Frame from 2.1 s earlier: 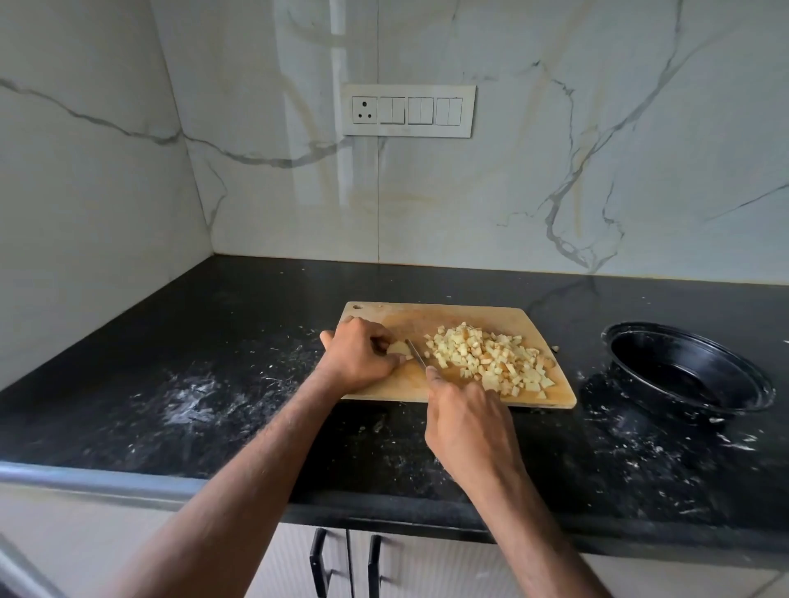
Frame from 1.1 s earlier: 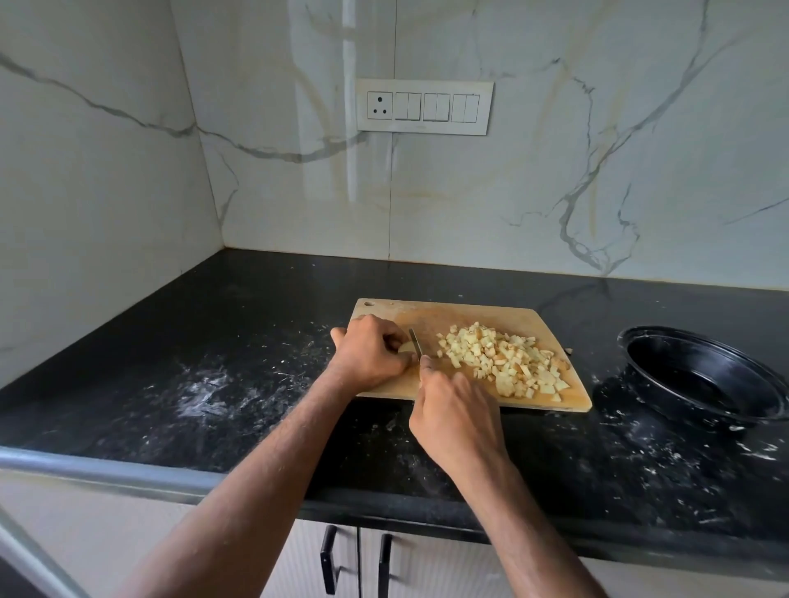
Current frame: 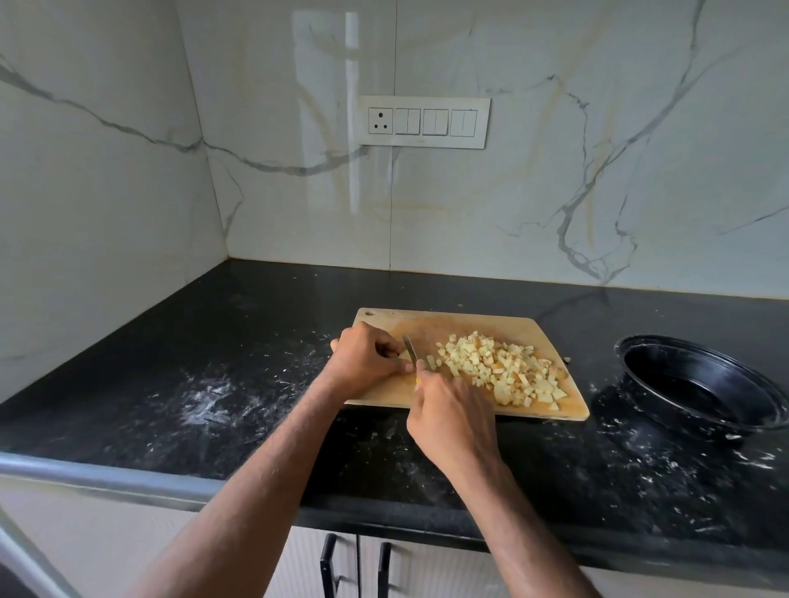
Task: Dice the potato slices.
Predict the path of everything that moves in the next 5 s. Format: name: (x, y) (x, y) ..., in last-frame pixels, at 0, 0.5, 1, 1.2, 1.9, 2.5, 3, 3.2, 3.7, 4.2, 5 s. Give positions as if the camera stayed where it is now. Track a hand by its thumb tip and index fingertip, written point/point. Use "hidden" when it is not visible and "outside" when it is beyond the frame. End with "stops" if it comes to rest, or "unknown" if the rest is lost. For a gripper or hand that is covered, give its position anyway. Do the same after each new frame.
yellow-handled knife: (414, 359) (419, 371) (423, 360) (414, 360) (415, 372) (414, 363) (407, 364) (411, 369) (437, 387) (416, 379) (446, 375)
left hand: (416, 364)/(402, 356) (412, 359)/(404, 346) (411, 365)/(402, 349) (410, 365)/(400, 350) (408, 365)/(405, 354) (402, 364)/(399, 354) (400, 363)/(399, 356) (401, 361)/(400, 351) (406, 358)/(398, 354) (385, 363)/(422, 370) (390, 355)/(395, 357)
right hand: (418, 378)/(416, 352) (425, 399)/(421, 363) (422, 384)/(423, 354) (413, 380)/(413, 352) (420, 398)/(414, 374) (416, 381)/(413, 354) (410, 384)/(407, 361) (414, 390)/(409, 366) (443, 406)/(433, 396) (427, 402)/(419, 380) (452, 395)/(452, 375)

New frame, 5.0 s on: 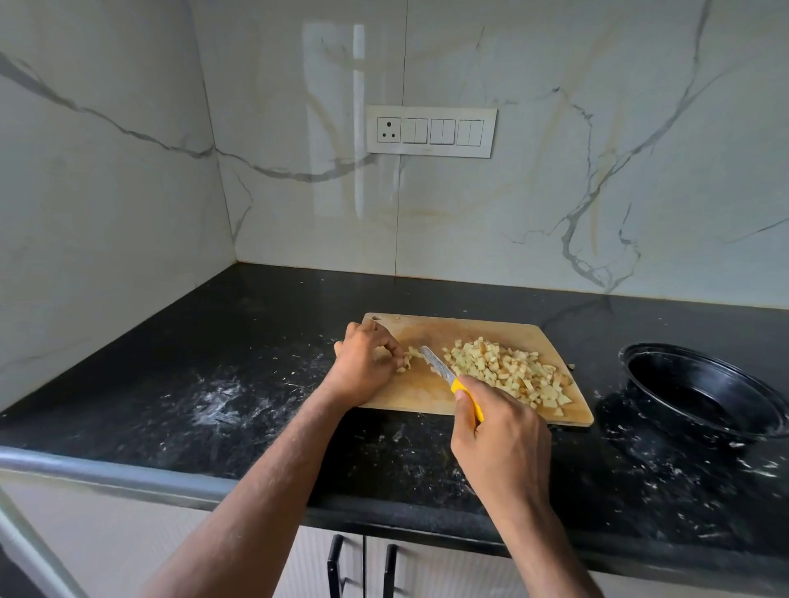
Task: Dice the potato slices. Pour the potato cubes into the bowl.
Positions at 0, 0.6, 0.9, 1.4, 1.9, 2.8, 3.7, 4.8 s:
yellow-handled knife: (452, 380) (420, 386) (310, 395) (308, 418) (318, 421) stops
left hand: (397, 360)/(402, 362) (345, 336)/(356, 329) (253, 346)/(267, 344) (301, 366)/(304, 369) (481, 356)/(480, 356) (498, 341)/(498, 343) (590, 373)/(591, 379) (370, 344)/(364, 353)
right hand: (459, 399)/(459, 380) (426, 404)/(426, 381) (322, 411)/(322, 415) (333, 404)/(334, 415) (599, 388)/(593, 386) (593, 349)/(576, 355) outside (578, 362)/(574, 362)

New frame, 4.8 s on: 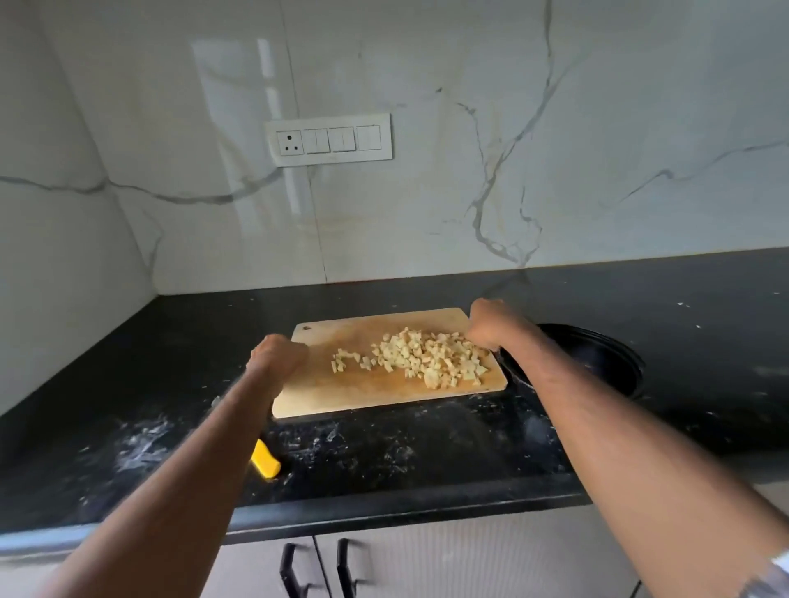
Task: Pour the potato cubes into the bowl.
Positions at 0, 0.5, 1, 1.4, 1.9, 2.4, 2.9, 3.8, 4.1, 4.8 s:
wooden cutting board: (386, 360) (368, 352) (345, 301) (331, 320) (329, 324) (331, 321) stops
black bowl: (582, 363) (582, 363) (499, 383) (418, 412) (395, 429) stops
pile of potato cubes: (429, 356) (413, 348) (392, 291) (377, 329) (368, 338) (372, 338) (365, 343) (349, 329) stops
left hand: (298, 354)/(294, 363) (284, 337)/(284, 352) (253, 293)/(257, 306) (234, 293)/(233, 305) (227, 284)/(225, 299) (234, 274)/(232, 296) (234, 274)/(230, 293) (230, 273)/(229, 286) stops
right hand: (488, 334)/(484, 335) (524, 306)/(504, 294) (544, 348)/(515, 340) (493, 377)/(481, 356) (440, 338)/(393, 291) (459, 360)/(411, 335) (415, 359)/(413, 366) (378, 389)/(375, 388) (401, 383)/(414, 379) (379, 380)/(378, 381)

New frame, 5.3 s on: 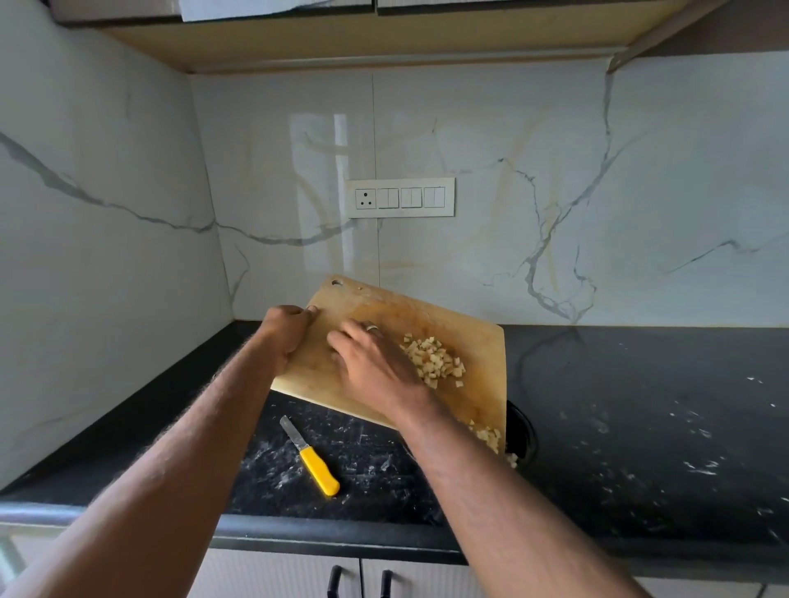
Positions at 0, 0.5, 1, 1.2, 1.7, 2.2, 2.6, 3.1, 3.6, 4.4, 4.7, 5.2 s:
pile of potato cubes: (429, 363) (434, 360) (438, 375) (470, 453) (457, 463) stops
left hand: (315, 306)/(317, 323) (318, 311)/(319, 324) (315, 312)/(310, 324) (315, 312)/(311, 324) (313, 310)/(311, 321) (312, 309)/(310, 320) (312, 311)/(309, 323) (312, 313)/(311, 324) (312, 313)/(312, 325) (310, 312)/(307, 323) (305, 307)/(302, 317) (306, 312)/(305, 324)
right hand: (345, 354)/(333, 346) (401, 379)/(389, 380) (445, 431)/(454, 450) (464, 382)/(460, 386) (432, 385)/(427, 391) (452, 430)/(451, 442) (468, 430)/(458, 445) (431, 356)/(425, 343) (413, 345)/(412, 346) (493, 401)/(473, 387) (464, 419)/(448, 411) (430, 357)/(396, 336)

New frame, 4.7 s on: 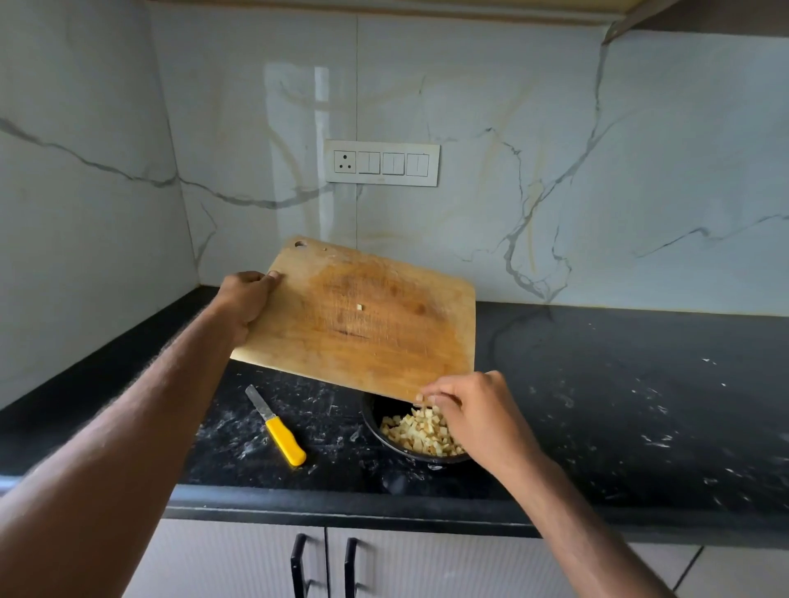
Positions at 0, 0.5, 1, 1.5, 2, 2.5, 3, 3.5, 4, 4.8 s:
wooden cutting board: (364, 321) (366, 327) (362, 325) (323, 337) (355, 330) (357, 334) (337, 340) (336, 355) (381, 376) (410, 388)
black bowl: (428, 423) (428, 423) (428, 423) (428, 423) (428, 423) (428, 423) (428, 423) (428, 423) (555, 367) (551, 355)
pile of potato cubes: (422, 433) (422, 433) (422, 433) (422, 433) (422, 433) (422, 433) (422, 433) (422, 433) (547, 375) (543, 362)
left hand: (276, 272)/(272, 282) (277, 278)/(276, 290) (272, 284)/(271, 294) (231, 310)/(227, 324) (262, 308)/(256, 329) (266, 313)/(261, 334) (247, 324)/(244, 344) (250, 338)/(243, 357) (302, 347)/(295, 367) (332, 367)/(317, 376)
right hand: (438, 391)/(422, 384) (406, 328)/(371, 306) (413, 411)/(414, 425) (496, 406)/(501, 409) (447, 392)/(446, 363) (422, 394)/(408, 368) (464, 387)/(449, 377) (527, 404)/(516, 383) (598, 371)/(592, 383) (540, 362)/(583, 365)

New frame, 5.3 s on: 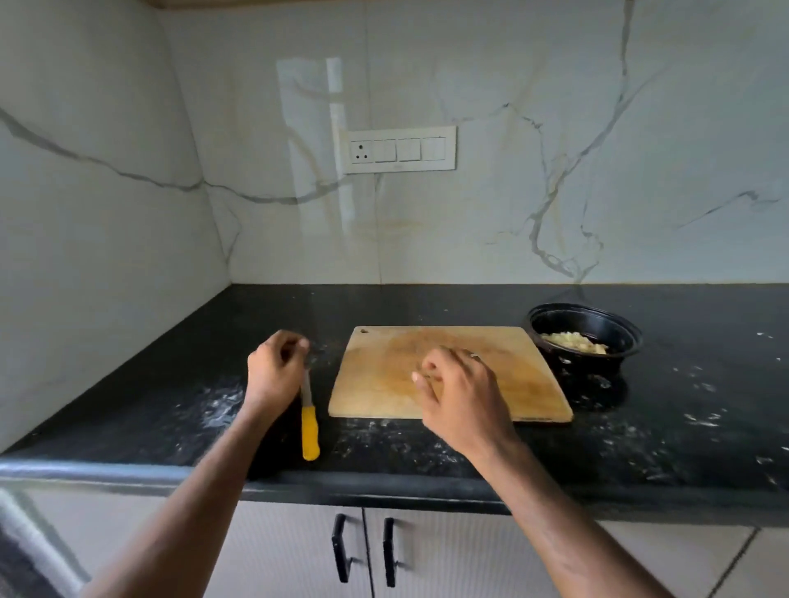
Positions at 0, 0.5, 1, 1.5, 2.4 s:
yellow-handled knife: (308, 412) (293, 406) (463, 352) (502, 364) (502, 364)
left hand: (304, 342)/(307, 344) (267, 358)/(280, 353) (335, 370)/(329, 367) (359, 373)/(335, 353) (364, 382)/(335, 357)
right hand: (418, 375)/(427, 375) (296, 435)/(304, 399) (463, 375)/(472, 377) (529, 366)/(539, 383) (516, 382)/(533, 394)

